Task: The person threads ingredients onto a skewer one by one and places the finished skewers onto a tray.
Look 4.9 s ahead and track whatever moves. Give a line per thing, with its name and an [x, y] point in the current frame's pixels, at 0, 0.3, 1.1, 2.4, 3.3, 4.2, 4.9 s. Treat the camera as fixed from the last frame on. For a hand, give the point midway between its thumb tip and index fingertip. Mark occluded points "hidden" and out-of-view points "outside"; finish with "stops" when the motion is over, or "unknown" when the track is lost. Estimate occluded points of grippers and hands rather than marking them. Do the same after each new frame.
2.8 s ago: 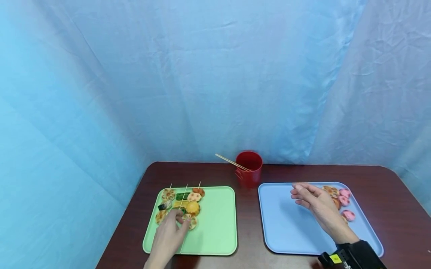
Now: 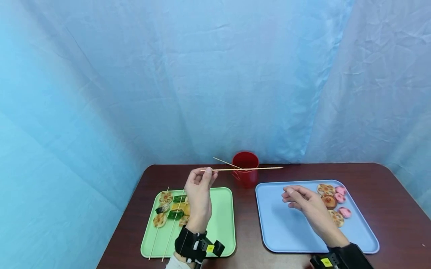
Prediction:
wooden skewer: [242, 169] [254, 176] [261, 191] [263, 196] [252, 190] stops
left hand: [211, 169] [218, 176] [228, 192] [246, 207] [238, 205] stops
right hand: [287, 188] [281, 185] [285, 185] [299, 192] [331, 207] [328, 216] [327, 219]

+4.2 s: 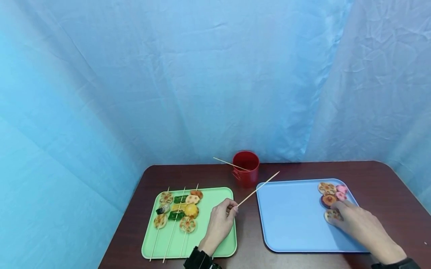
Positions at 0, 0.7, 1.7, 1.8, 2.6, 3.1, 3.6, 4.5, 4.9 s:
wooden skewer: [254, 192] [254, 193] [253, 194] [255, 195] [266, 200] [268, 201] [268, 202] [273, 200] [273, 200]
lotus root slice: [332, 216] [332, 218] [317, 195] [314, 194] [305, 188] [302, 186] [296, 187] [285, 192] [280, 195]
left hand: [238, 206] [239, 207] [240, 206] [241, 207] [247, 211] [249, 213] [249, 213] [256, 211] [261, 210]
right hand: [330, 215] [328, 218] [316, 191] [312, 190] [308, 183] [305, 181] [300, 181] [288, 186] [283, 188]

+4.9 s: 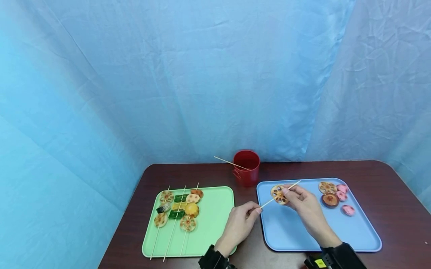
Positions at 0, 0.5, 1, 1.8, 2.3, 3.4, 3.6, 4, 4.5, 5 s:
wooden skewer: [273, 199] [276, 196] [275, 197] [266, 195] [264, 195] [266, 195] [266, 195] [266, 195] [266, 196] [269, 198]
lotus root slice: [281, 194] [272, 200] [269, 203] [260, 200] [259, 200] [260, 201] [259, 201] [260, 201] [260, 202] [262, 204]
brown mushroom cap: [330, 200] [330, 200] [330, 200] [330, 200] [328, 199] [326, 203] [326, 203] [324, 201] [319, 189] [311, 184]
right hand: [283, 187] [275, 193] [275, 194] [322, 185] [327, 196] [323, 200] [322, 201] [322, 199] [318, 188] [312, 181]

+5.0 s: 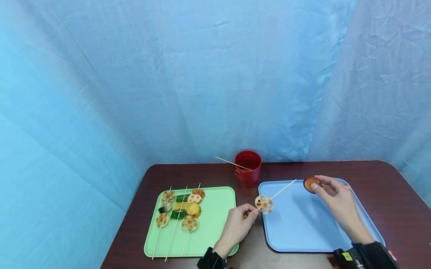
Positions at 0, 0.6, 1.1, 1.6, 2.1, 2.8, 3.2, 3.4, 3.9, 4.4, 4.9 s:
brown mushroom cap: [312, 185] [306, 185] [303, 186] [300, 187] [295, 189] [283, 194] [281, 196] [278, 195] [275, 194] stops
right hand: [314, 181] [310, 181] [307, 181] [303, 183] [298, 185] [286, 191] [290, 188] [299, 185] [322, 176] [326, 178] [325, 184]

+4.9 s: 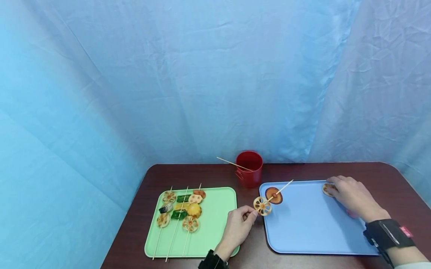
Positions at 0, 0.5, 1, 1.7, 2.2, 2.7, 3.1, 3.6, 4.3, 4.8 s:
lotus root slice: [329, 189] [329, 189] [328, 188] [327, 187] [317, 188] [306, 188] [304, 184] [303, 183] [294, 188] [292, 192]
right hand: [327, 185] [326, 188] [325, 189] [322, 186] [314, 184] [306, 181] [306, 178] [305, 177] [298, 180] [295, 183]

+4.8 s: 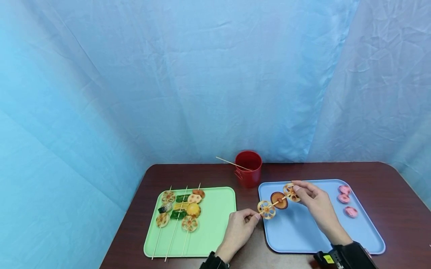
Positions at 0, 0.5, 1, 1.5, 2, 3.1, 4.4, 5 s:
wooden skewer: [275, 203] [275, 204] [274, 204] [273, 202] [273, 204] [268, 205] [218, 208] [208, 217]
lotus root slice: [267, 210] [266, 211] [265, 211] [264, 209] [263, 211] [260, 212] [215, 214] [208, 217]
brown mushroom cap: [279, 200] [279, 200] [278, 202] [279, 199] [276, 202] [272, 202] [222, 202] [211, 204]
lotus root slice: [292, 192] [292, 192] [290, 194] [291, 191] [288, 194] [284, 193] [227, 189] [214, 192]
left hand: [260, 216] [260, 217] [260, 218] [258, 215] [258, 217] [255, 217] [214, 223] [209, 225]
right hand: [295, 183] [294, 184] [292, 186] [293, 185] [289, 188] [285, 187] [302, 184] [302, 184]

